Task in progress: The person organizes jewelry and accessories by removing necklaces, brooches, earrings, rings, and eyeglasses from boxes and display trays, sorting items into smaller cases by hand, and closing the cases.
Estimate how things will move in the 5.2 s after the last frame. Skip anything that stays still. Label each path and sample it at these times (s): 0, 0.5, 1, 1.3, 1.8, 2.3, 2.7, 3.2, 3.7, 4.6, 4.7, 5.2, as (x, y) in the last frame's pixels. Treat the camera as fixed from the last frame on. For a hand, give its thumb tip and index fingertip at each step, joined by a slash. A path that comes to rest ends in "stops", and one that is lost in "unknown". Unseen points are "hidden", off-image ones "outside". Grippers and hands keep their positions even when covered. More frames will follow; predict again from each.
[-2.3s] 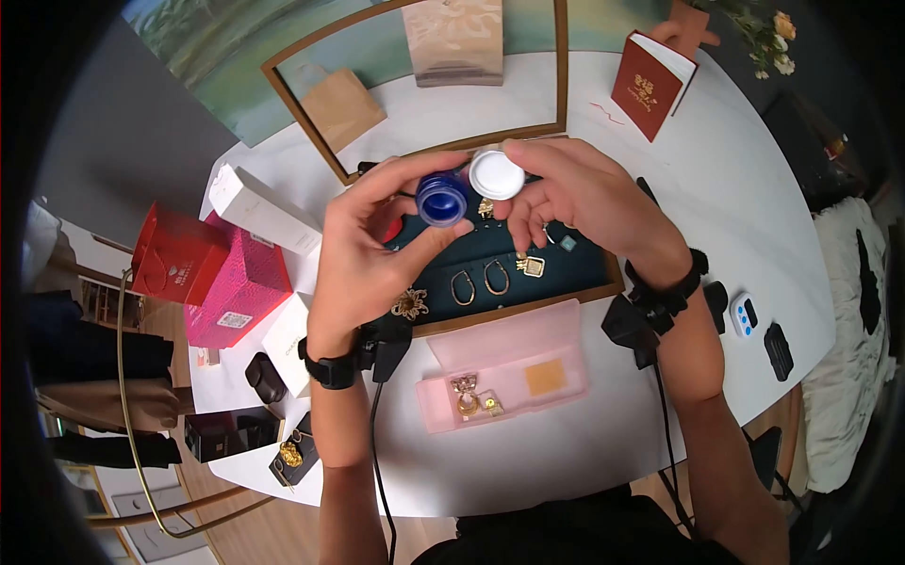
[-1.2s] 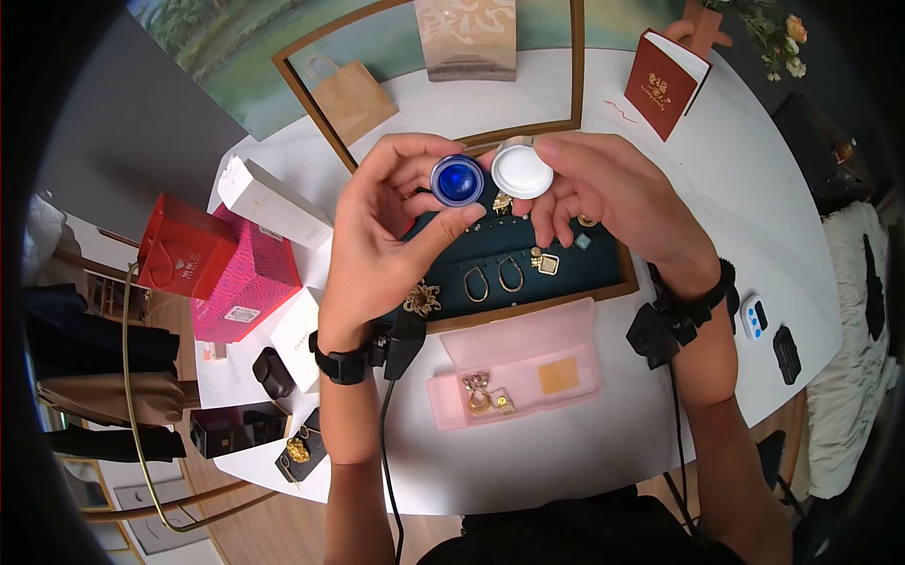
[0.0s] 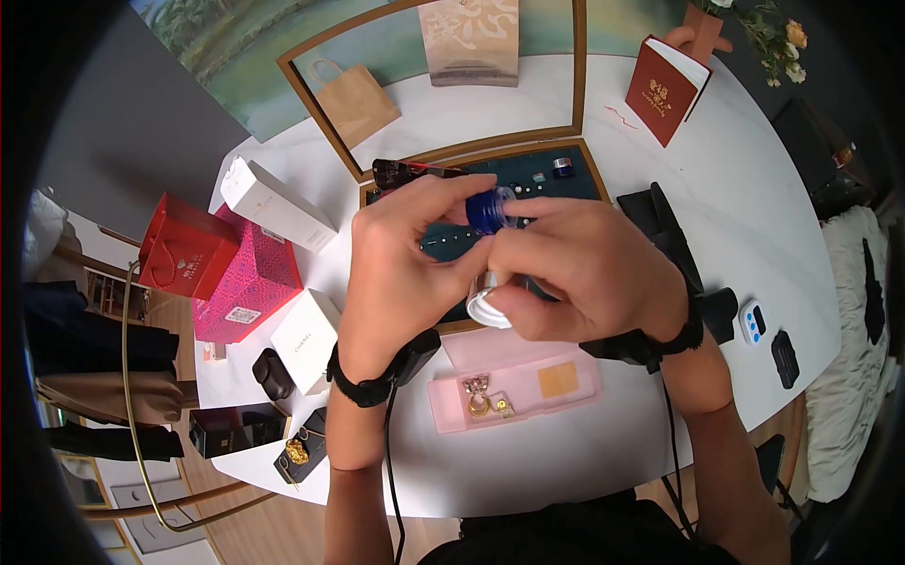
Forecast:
small blue glass jar: (489, 210) (493, 216) (483, 204) (484, 199) (468, 194) hidden hidden hidden (485, 213) (505, 229) (505, 231) (503, 242)
silver jar lid: (491, 301) (530, 292) (632, 134) (648, 120) (528, 152) (512, 172) (514, 177) (513, 178) (501, 178) (503, 190) (503, 193) (500, 204)
left hand: (489, 236)/(484, 182) (487, 234)/(496, 192) (491, 228)/(475, 174) (490, 232)/(470, 172) (494, 244)/(457, 140) (456, 537)/(412, 465) outside/(276, 526) (378, 514)/(369, 473) (492, 228)/(491, 167) (513, 255)/(468, 163) (514, 256)/(470, 167) (530, 283)/(462, 170)
right hand: (496, 296)/(519, 281) (519, 273)/(540, 282) (644, 89)/(611, 177) (658, 81)/(649, 159) (536, 158)/(546, 154) (515, 189)/(521, 161) (518, 194)/(529, 164) (516, 192)/(528, 166) (524, 207)/(518, 158) (514, 233)/(502, 165) (515, 235)/(503, 164) (514, 248)/(499, 175)

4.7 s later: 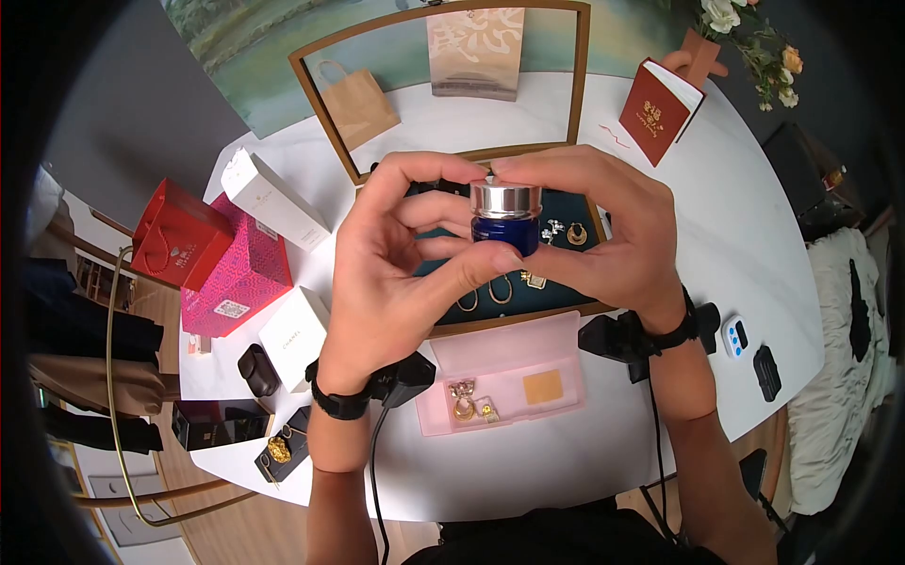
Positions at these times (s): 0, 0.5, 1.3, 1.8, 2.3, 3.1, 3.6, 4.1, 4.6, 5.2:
small blue glass jar: (505, 233) (502, 243) (478, 207) (479, 201) (470, 205) (490, 210) (474, 192) (469, 188) (480, 196) (490, 197)
silver jar lid: (505, 198) (501, 207) (513, 205) (511, 202) (504, 204) (521, 206) (503, 187) (496, 184) (507, 195) (519, 192)
left hand: (512, 256)/(475, 172) (525, 281)/(469, 174) (490, 238)/(488, 168) (480, 223)/(481, 166) (478, 244)/(468, 169) (497, 248)/(492, 180) (487, 227)/(474, 158) (481, 222)/(471, 155) (488, 225)/(478, 163) (500, 237)/(482, 161)
right hand: (512, 238)/(507, 171) (511, 251)/(503, 180) (525, 237)/(508, 169) (526, 228)/(508, 169) (520, 235)/(497, 169) (549, 158)/(529, 203) (536, 204)/(503, 156) (562, 156)/(524, 182) (518, 236)/(501, 167) (518, 226)/(504, 159)

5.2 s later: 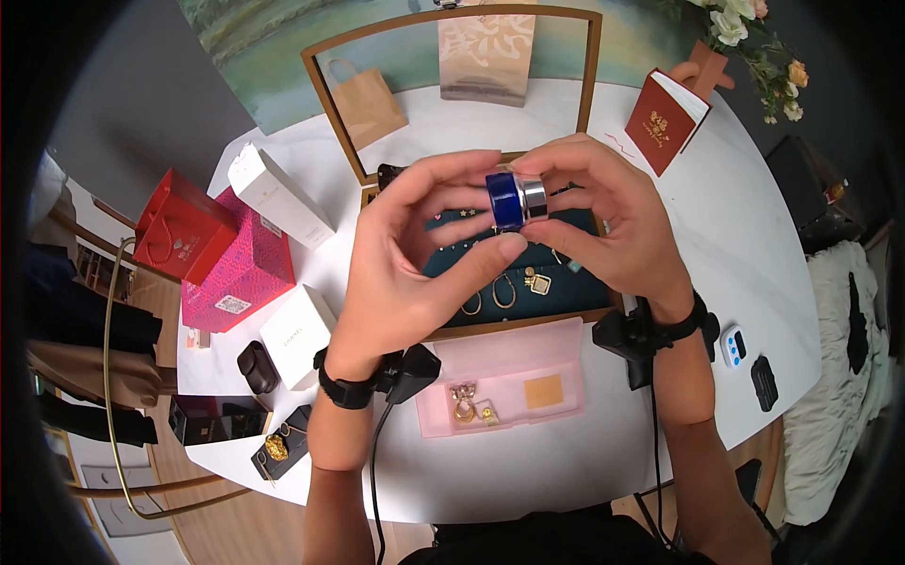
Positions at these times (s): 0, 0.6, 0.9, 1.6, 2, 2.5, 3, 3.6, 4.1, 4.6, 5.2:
small blue glass jar: (503, 202) (496, 212) (489, 210) (510, 238) (519, 237) (512, 234) (432, 196) (285, 339) stops
silver jar lid: (532, 198) (523, 209) (517, 213) (515, 211) (508, 209) (510, 208) (418, 174) (269, 343) (266, 340) (270, 337) (276, 333)
left hand: (512, 242)/(497, 166) (512, 246)/(493, 184) (504, 222)/(493, 188) (480, 203)/(489, 201) (505, 243)/(478, 168) (517, 258)/(499, 177) (455, 222)/(416, 159) (293, 355)/(272, 321) (293, 348)/(275, 321) (336, 338)/(328, 341) (414, 321)/(416, 299)
right hand: (529, 232)/(518, 165) (529, 238)/(510, 176) (521, 247)/(513, 188) (526, 224)/(502, 182) (530, 210)/(502, 177) (527, 202)/(512, 183) (546, 195)/(537, 195) (586, 191)/(579, 186) (590, 192)/(581, 186) (580, 197)/(574, 183) (608, 189)/(594, 176)

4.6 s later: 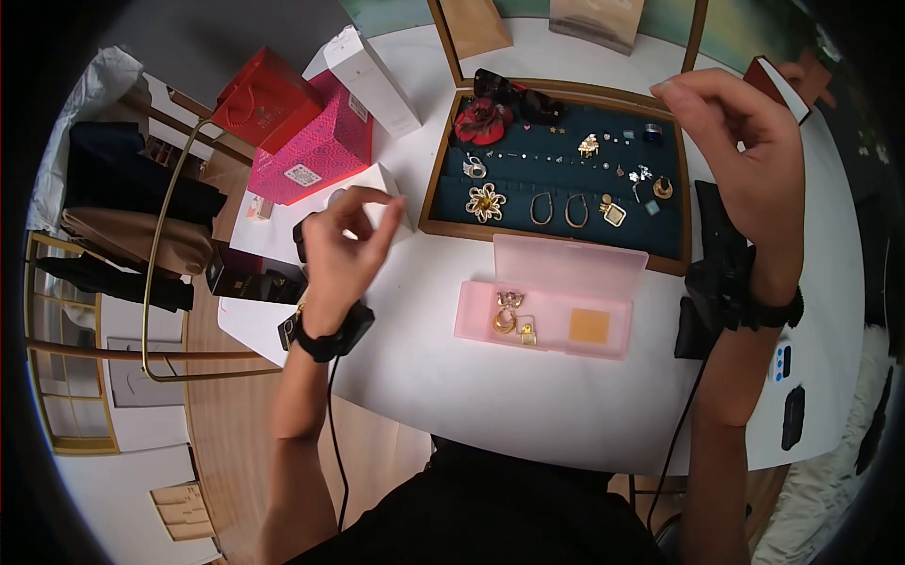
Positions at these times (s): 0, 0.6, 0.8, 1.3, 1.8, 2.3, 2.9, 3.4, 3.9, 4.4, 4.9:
gold jeweled triangular clip: (588, 144) (588, 144) (588, 144) (588, 144) (588, 144) (588, 144) (588, 144) (588, 144) (588, 144) (589, 147) (590, 94)
left hand: (398, 204)/(389, 207) (481, 214)/(487, 192) (485, 211)/(488, 193) (485, 211)/(484, 195) (488, 147)/(470, 155) (488, 49)/(427, 75) (432, 64)/(400, 81) (453, 56)/(405, 83) (451, 54)/(398, 84) (452, 54)/(398, 82) (539, 110)/(535, 74)
right hand: (667, 96)/(663, 89) (694, 102)/(683, 92) (689, 101)/(678, 91) (679, 100)/(671, 93) (674, 101)/(667, 96) (672, 92)/(680, 110) (643, 120)/(642, 120) (622, 137)/(619, 125) (608, 146)/(606, 136) (592, 150)/(590, 137) (590, 88)/(600, 88)

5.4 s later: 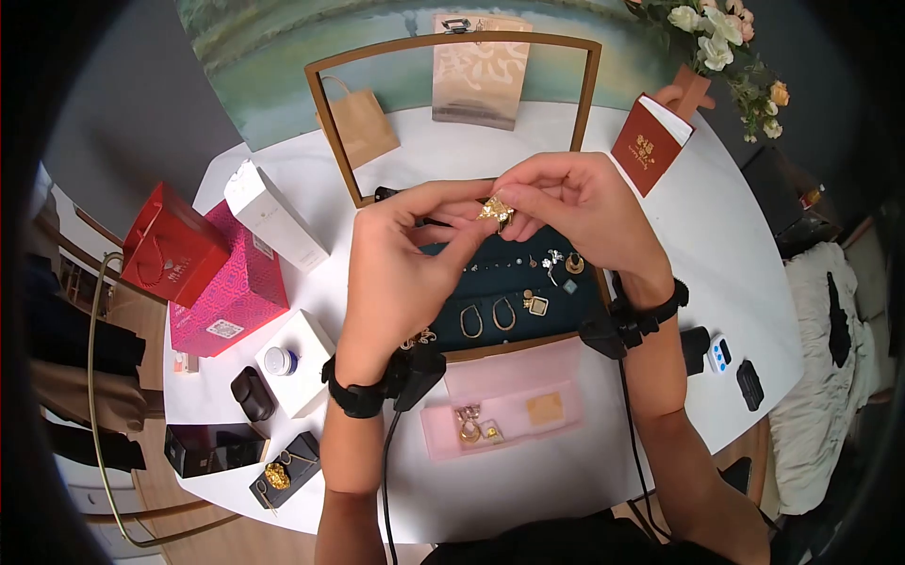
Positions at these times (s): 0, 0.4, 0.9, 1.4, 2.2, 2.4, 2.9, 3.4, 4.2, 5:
gold jeweled triangular clip: (496, 210) (484, 195) (491, 197) (497, 204) (492, 217) (490, 220) (437, 199) (392, 172) (396, 174) (435, 189)
left hand: (489, 222)/(487, 189) (473, 211)/(472, 183) (475, 225)/(473, 175) (476, 236)/(474, 182) (482, 230)/(481, 196) (481, 225)/(478, 199) (436, 199)/(429, 176) (396, 179)/(391, 156) (390, 184)/(378, 161) (429, 197)/(424, 174)
right hand: (506, 188)/(493, 195) (514, 198)/(503, 193) (517, 208)/(501, 185) (524, 224)/(514, 161) (515, 236)/(506, 176) (511, 240)/(502, 179) (505, 253)/(493, 177) (494, 259)/(483, 211) (503, 249)/(483, 209) (495, 241)/(491, 210)

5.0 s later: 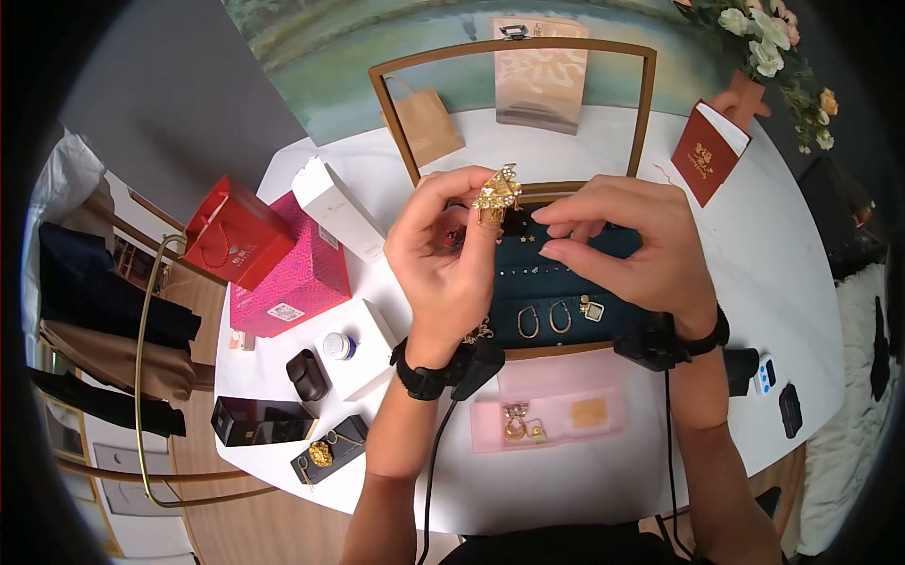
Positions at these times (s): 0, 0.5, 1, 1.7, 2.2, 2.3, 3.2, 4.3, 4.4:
gold jeweled triangular clip: (498, 194) (526, 207) (549, 216) (561, 200) (561, 199) (562, 197) (559, 190) (553, 196) (552, 198)
left hand: (492, 202)/(487, 180) (510, 204)/(509, 192) (523, 221)/(533, 205) (538, 215)/(537, 198) (527, 219)/(540, 200) (528, 219)/(541, 199) (537, 212)/(538, 183) (527, 210)/(531, 196) (524, 212)/(525, 200)
right hand: (552, 247)/(549, 217) (549, 249)/(553, 211) (559, 258)/(555, 210) (564, 221)/(564, 225) (560, 216)/(556, 203) (562, 217)/(556, 203) (566, 213)/(552, 188) (553, 231)/(543, 184) (554, 235)/(540, 181)

